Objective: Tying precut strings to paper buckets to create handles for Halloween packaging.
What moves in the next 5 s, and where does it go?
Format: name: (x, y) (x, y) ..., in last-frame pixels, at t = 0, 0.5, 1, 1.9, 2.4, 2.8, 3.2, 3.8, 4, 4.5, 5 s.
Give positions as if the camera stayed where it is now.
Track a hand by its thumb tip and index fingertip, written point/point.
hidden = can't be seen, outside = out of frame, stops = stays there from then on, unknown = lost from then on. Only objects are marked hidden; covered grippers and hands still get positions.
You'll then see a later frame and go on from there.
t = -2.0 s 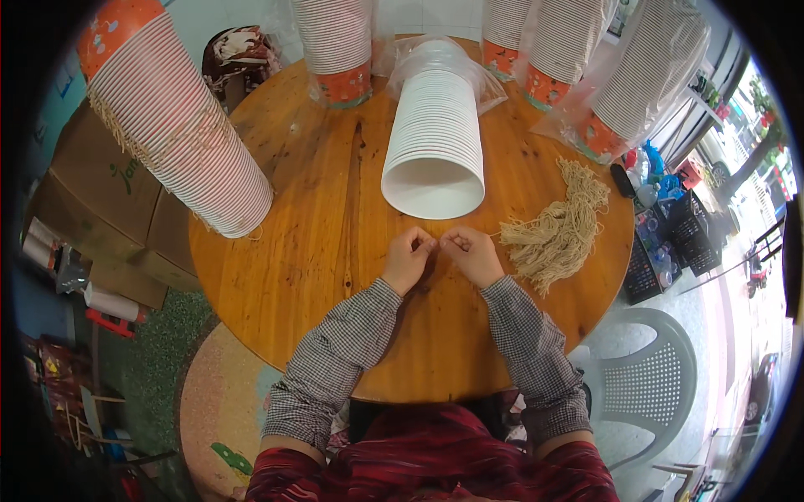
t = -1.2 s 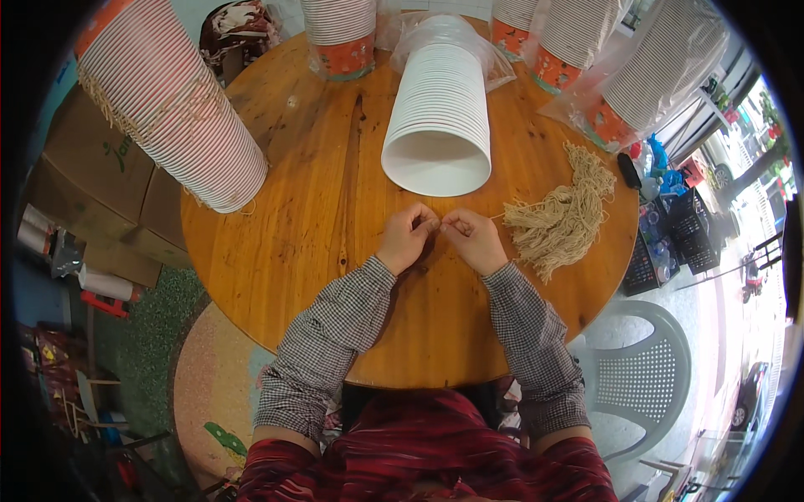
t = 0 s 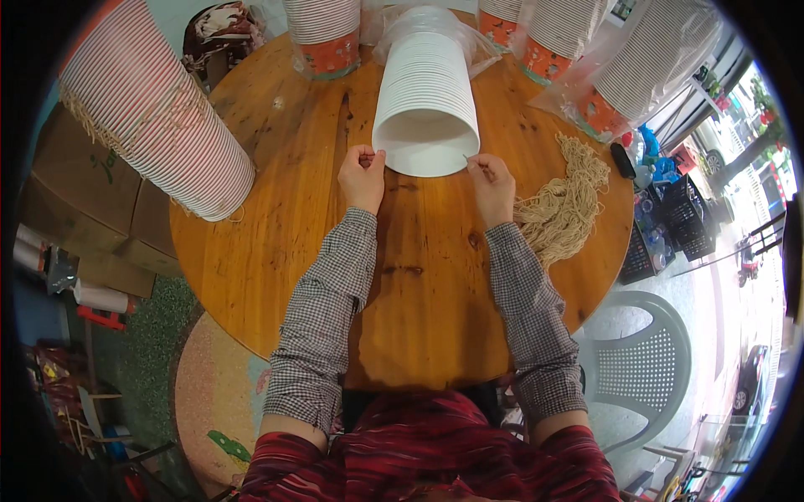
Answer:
orange Halloween paper bucket: (426, 141) (422, 137) (408, 149) (419, 174) (417, 173) (413, 175) (396, 178) (369, 182) (365, 181) (347, 190) (353, 207)
precut twine string: (475, 167) (472, 171) (513, 202) (475, 218) (476, 218) (479, 216) (479, 218) (480, 216) (473, 217) (472, 210) (492, 219)
left hand: (381, 152)/(373, 153) (382, 157)/(375, 157) (355, 188)/(339, 177) (419, 234)/(418, 213) (420, 237)/(416, 212) (421, 240)/(426, 217) (415, 239)/(418, 231) (420, 229)/(415, 223) (413, 222)/(408, 216) (424, 237)/(423, 230) (429, 207)/(429, 198)
right hand: (472, 163)/(474, 162) (471, 161)/(468, 158) (478, 190)/(471, 193) (434, 237)/(434, 234) (430, 239)/(435, 237) (431, 236)/(436, 232) (437, 236)/(439, 231) (436, 234)/(434, 228) (425, 237)/(430, 233) (428, 230)/(418, 219) (443, 230)/(436, 217)

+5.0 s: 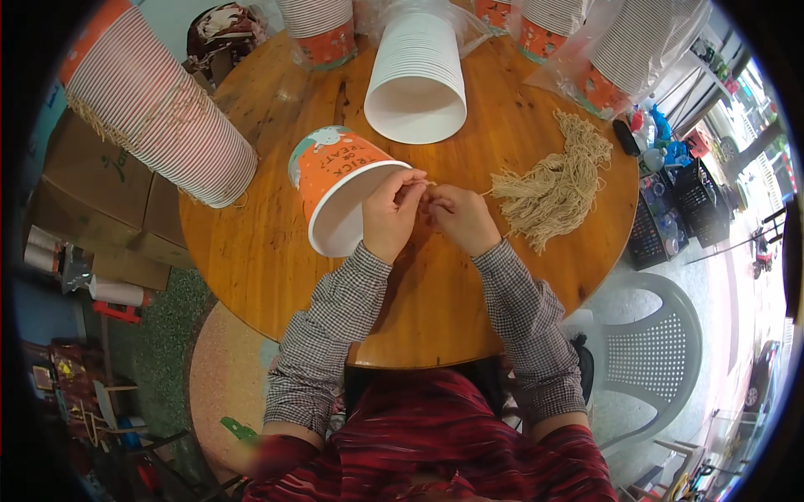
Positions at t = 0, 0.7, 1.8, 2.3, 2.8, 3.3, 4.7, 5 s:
orange Halloween paper bucket: (345, 186) (359, 186) (380, 189) (381, 189) (381, 253) (374, 222) (403, 234) (403, 234)
precut twine string: (484, 193) (485, 190) (472, 226) (484, 223) (411, 184) (473, 285) (468, 284) (476, 280)
left hand: (419, 183)/(418, 174) (434, 205)/(433, 196) (439, 208)/(440, 196) (459, 223)/(457, 212) (390, 175)/(385, 169) (460, 250)/(454, 238) (480, 233)/(478, 243) (479, 245)/(477, 251)
right hand: (435, 206)/(429, 194) (444, 199)/(446, 197) (471, 233)/(475, 224) (464, 243)/(459, 236) (414, 249)/(409, 243) (495, 269)/(493, 258) (489, 268)/(488, 257) (488, 239)/(484, 230)

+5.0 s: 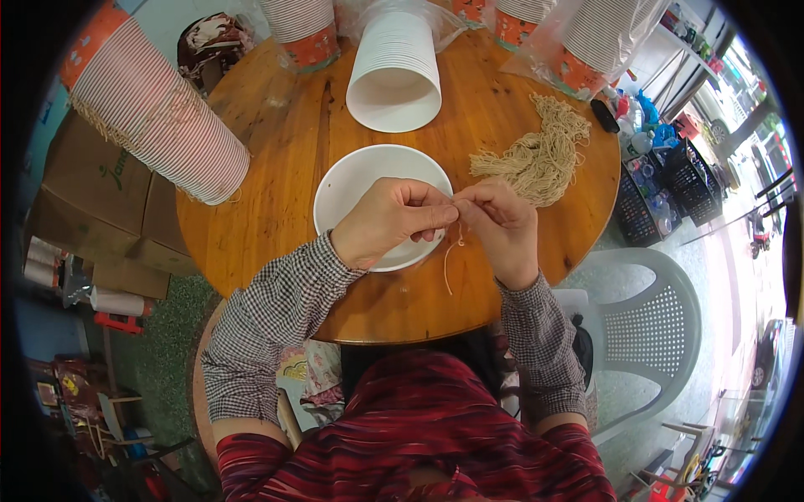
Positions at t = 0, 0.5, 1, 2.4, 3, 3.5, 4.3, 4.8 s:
left hand: (452, 209)/(452, 217) (444, 207)/(445, 205) (444, 204)/(444, 199) (441, 207)/(447, 214) (445, 214)/(452, 211) (456, 214)/(458, 217) stops
right hand: (462, 205)/(458, 197) (452, 210)/(447, 202) (461, 218)/(461, 208) (456, 220)/(463, 205) (469, 217)/(464, 209) (467, 215)/(466, 209) (471, 212)/(467, 207) (483, 212)/(477, 208)

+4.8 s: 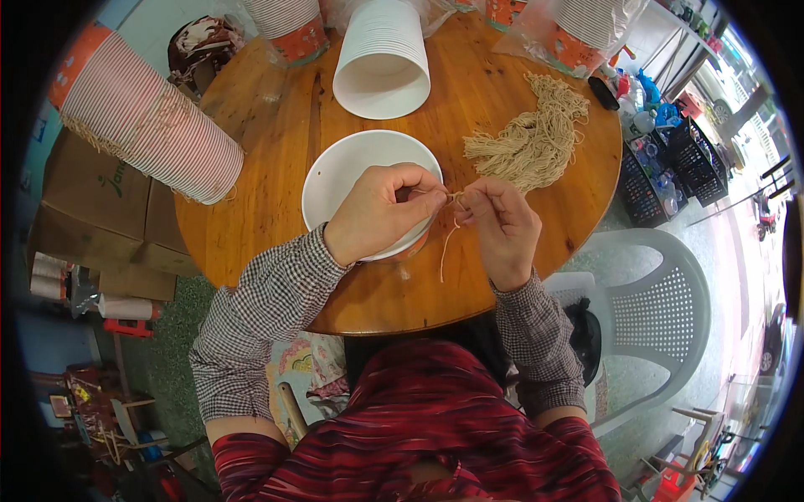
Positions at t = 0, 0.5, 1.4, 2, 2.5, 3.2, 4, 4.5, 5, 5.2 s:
orange Halloween paper bucket: (372, 195) (372, 195) (372, 195) (372, 195) (372, 195) (372, 195) (381, 217) (313, 200) stops
precut twine string: (454, 227) (453, 235) (469, 218) (507, 195) (514, 193) (457, 247) (441, 216) (406, 239) (378, 160) (371, 146)
left hand: (439, 196)/(442, 202) (442, 198)/(443, 203) (466, 196)/(463, 200) (457, 210)/(451, 205) (458, 224)/(467, 215) (434, 309)/(438, 301) (340, 225)/(330, 222) (388, 269)/(373, 235) (293, 189)/(291, 171) (361, 210)/(348, 178)
right hand: (474, 194)/(468, 190) (475, 193)/(472, 195) (498, 180)/(490, 166) (539, 177)/(542, 153) (594, 176)/(588, 158) (507, 266)/(496, 236) (557, 178)/(550, 178) (440, 216)/(434, 216) (460, 130)/(442, 122) (462, 120)/(461, 113)

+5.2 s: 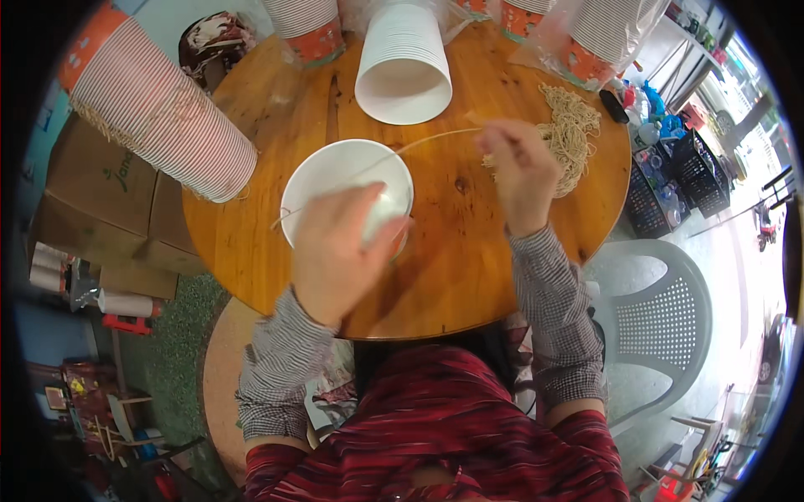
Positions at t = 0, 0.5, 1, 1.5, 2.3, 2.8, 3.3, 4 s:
orange Halloween paper bucket: (347, 201) (351, 190) (358, 194) (358, 194) (358, 194) (356, 197) (365, 193) (365, 196)
precut twine string: (400, 151) (373, 201) (390, 213) (397, 211) (396, 206) (379, 204) (403, 202) (399, 218)
left hand: (391, 215)/(381, 182) (371, 248)/(374, 226) (405, 251)/(373, 250) (413, 250)/(401, 252) (403, 254)/(394, 231) (387, 244)/(389, 220) (400, 252)/(396, 238) (406, 247)/(400, 249)
right hand: (490, 130)/(489, 123) (424, 241)/(424, 234) (429, 259)/(430, 248) (428, 265)/(429, 254) (447, 223)/(450, 216) (410, 246)/(412, 239) (426, 257)/(422, 251) (418, 258)/(414, 253)

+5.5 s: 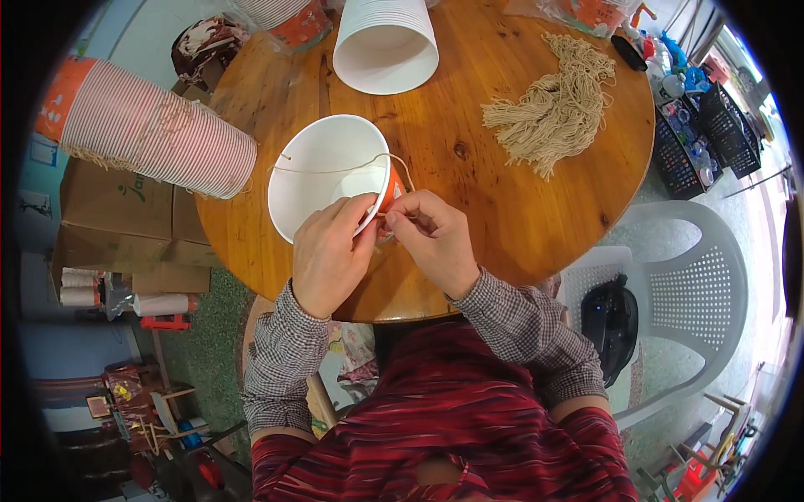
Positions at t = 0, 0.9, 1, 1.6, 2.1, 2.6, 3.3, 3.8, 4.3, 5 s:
orange Halloween paper bucket: (333, 178) (335, 178) (337, 177) (339, 178) (329, 187) (308, 181) (315, 179) (330, 180) stops
precut twine string: (368, 163) (371, 165) (372, 166) (372, 169) (366, 160) (311, 174) (323, 162) (334, 159) (327, 166) (332, 169)
left hand: (371, 221)/(371, 199) (375, 220)/(375, 208) (374, 222)/(376, 209) (372, 212)/(382, 212) (358, 209)/(360, 202) (324, 210)/(323, 200) (338, 223)/(336, 208) (348, 219)/(343, 216) (344, 214)/(351, 211) (350, 210)/(356, 207)
right hand: (392, 218)/(392, 214) (389, 217)/(386, 218) (389, 217)/(386, 215) (388, 219)/(387, 218) (410, 182)/(407, 171) (358, 221)/(352, 214) (348, 195)/(345, 187) (355, 195)/(355, 190) (382, 215)/(373, 185) (379, 204)/(376, 192)

